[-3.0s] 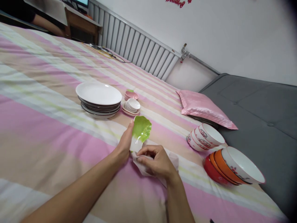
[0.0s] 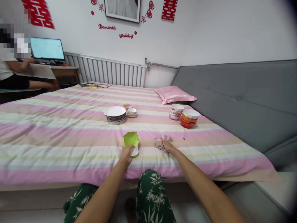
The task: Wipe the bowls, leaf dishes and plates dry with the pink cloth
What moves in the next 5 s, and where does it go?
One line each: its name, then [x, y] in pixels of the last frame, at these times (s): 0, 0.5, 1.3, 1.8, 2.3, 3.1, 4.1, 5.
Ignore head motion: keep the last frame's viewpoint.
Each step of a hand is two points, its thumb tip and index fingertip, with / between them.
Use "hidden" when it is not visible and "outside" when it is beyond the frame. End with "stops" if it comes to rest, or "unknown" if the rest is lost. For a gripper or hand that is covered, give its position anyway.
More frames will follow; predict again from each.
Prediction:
green and white leaf dish: [132, 142] [136, 140] [142, 125] [141, 123] [144, 125] [143, 124] stops
pink cloth: [162, 144] [162, 143] [162, 137] [162, 137] [162, 137] [162, 137] [156, 134] [155, 131]
left hand: [135, 146]/[133, 142] [137, 140]/[137, 140] [139, 120]/[142, 121] [138, 118]/[141, 118] [144, 122]/[143, 122] [148, 126]/[144, 121] [139, 121]/[141, 121] [141, 122]/[143, 121]
right hand: [159, 139]/[160, 143] [160, 139]/[160, 142] [150, 120]/[150, 120] [143, 122]/[143, 120] [147, 119]/[145, 120] [147, 118]/[144, 121] [151, 125]/[148, 125] [154, 118]/[155, 115]

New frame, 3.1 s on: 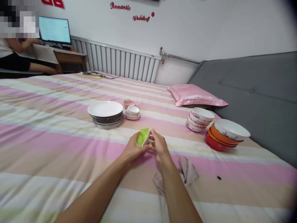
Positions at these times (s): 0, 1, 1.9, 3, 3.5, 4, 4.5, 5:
green and white leaf dish: [143, 138] [137, 138] [140, 139] [139, 140] [144, 145] [135, 138] [133, 137] [132, 137]
pink cloth: [182, 173] [168, 170] [164, 155] [162, 162] [160, 160] [158, 166] [156, 166] [166, 162]
left hand: [152, 145]/[146, 133] [136, 133]/[142, 132] [141, 135]/[145, 133] [138, 131]/[142, 137] [146, 144]/[151, 142] [132, 133]/[142, 133] [128, 131]/[141, 130] [128, 130]/[138, 128]
right hand: [152, 129]/[146, 132] [158, 146]/[152, 147] [166, 130]/[168, 126] [139, 144]/[134, 139] [153, 129]/[152, 126] [148, 132]/[145, 122] [144, 135]/[142, 123] [141, 138]/[133, 129]

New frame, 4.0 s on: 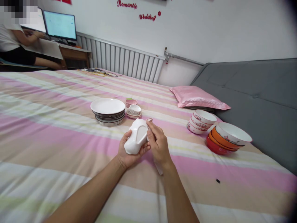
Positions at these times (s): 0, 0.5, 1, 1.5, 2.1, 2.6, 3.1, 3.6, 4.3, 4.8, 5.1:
green and white leaf dish: [137, 136] [135, 135] [133, 135] [137, 135] [137, 135] [138, 135] [137, 134] [135, 133] [137, 134] [143, 139] [141, 136]
pink cloth: [158, 165] [156, 165] [167, 161] [145, 132] [145, 133] [148, 139] [147, 141] [147, 144] [154, 155] [156, 157] [155, 158]
left hand: [133, 131]/[144, 132] [130, 129]/[143, 129] [130, 128]/[140, 127] [135, 128]/[143, 130] [135, 128]/[143, 130] [135, 128]/[144, 131] [132, 128]/[141, 128] [130, 129]/[138, 128] [132, 129]/[141, 129] [139, 131]/[148, 135] [136, 129]/[146, 131]
right hand: [149, 131]/[147, 121] [145, 133]/[144, 122] [143, 136]/[135, 127] [148, 135]/[144, 123] [148, 136]/[144, 127] [153, 135]/[148, 127] [149, 134]/[147, 125] [148, 135]/[144, 129] [151, 134]/[148, 128] [160, 131]/[156, 126] [155, 132]/[151, 124]

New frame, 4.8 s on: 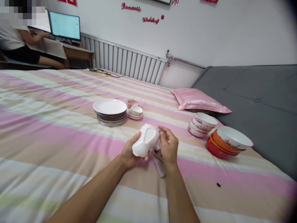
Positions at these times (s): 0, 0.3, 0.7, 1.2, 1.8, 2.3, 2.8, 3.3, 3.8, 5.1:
green and white leaf dish: [145, 140] [143, 137] [137, 134] [135, 131] [143, 130] [150, 136] [154, 143] [152, 138] [147, 136] hidden
pink cloth: [158, 159] [156, 159] [147, 148] [166, 161] [166, 163] [150, 153] [159, 160] [159, 157] [160, 154] hidden
left hand: [141, 132]/[150, 136] [138, 130]/[148, 132] [132, 129]/[141, 126] [132, 130]/[146, 133] [135, 129]/[147, 135] [151, 140]/[154, 149] [156, 147]/[158, 154] [147, 137]/[153, 145] [140, 130]/[154, 134] unknown
right hand: [162, 132]/[158, 127] [157, 134]/[153, 125] [145, 138]/[141, 129] [139, 144]/[128, 141] [145, 140]/[135, 135] [154, 135]/[149, 130] [164, 130]/[163, 127] [166, 129]/[165, 127] [171, 129]/[171, 125] [123, 151]/[133, 128]

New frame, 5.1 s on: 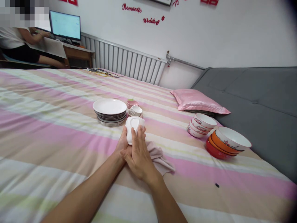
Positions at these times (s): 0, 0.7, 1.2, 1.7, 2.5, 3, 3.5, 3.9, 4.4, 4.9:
green and white leaf dish: hidden [141, 132] [142, 133] [143, 134] [142, 133] [143, 135] [140, 133] [140, 133] [143, 134] [146, 137]
pink cloth: hidden [148, 147] [147, 148] [147, 150] [148, 147] [147, 150] [144, 153] [144, 154] [147, 149] [147, 153]
right hand: [122, 151]/[132, 128] [153, 136]/[158, 127] [154, 135]/[153, 127] [153, 136]/[151, 128] [157, 136]/[157, 130] [154, 136]/[153, 129] [150, 138]/[149, 132] [147, 140]/[146, 137] [153, 134]/[154, 132] [152, 135]/[153, 132]

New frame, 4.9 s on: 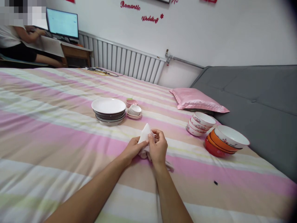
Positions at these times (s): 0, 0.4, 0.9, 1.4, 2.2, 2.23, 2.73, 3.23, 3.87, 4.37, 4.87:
green and white leaf dish: [145, 136] [147, 137] [131, 130] [135, 131] [135, 133] [135, 133] [136, 134] [132, 132] [144, 131] [154, 147] [153, 147]
pink cloth: [146, 152] [151, 151] [151, 152] [156, 155] [172, 142] [172, 142] [158, 153] [161, 151] [150, 155] [147, 158] [151, 159]
left hand: [151, 141]/[152, 143] [151, 143]/[151, 146] [137, 139]/[139, 139] [147, 142]/[147, 144] [130, 129]/[131, 131] [131, 128]/[132, 130] [133, 132]/[129, 127] [131, 135]/[129, 134] [142, 134]/[141, 132] [137, 135]/[135, 134] [138, 133]/[136, 135]
right hand: [151, 134]/[152, 131] [155, 134]/[157, 132] [159, 130]/[160, 131] [154, 153]/[156, 145] [221, 132]/[213, 128] [219, 132]/[212, 127] [173, 133]/[175, 128] [143, 153]/[143, 150] [162, 136]/[162, 134] [160, 146]/[158, 139] [168, 141]/[171, 138]

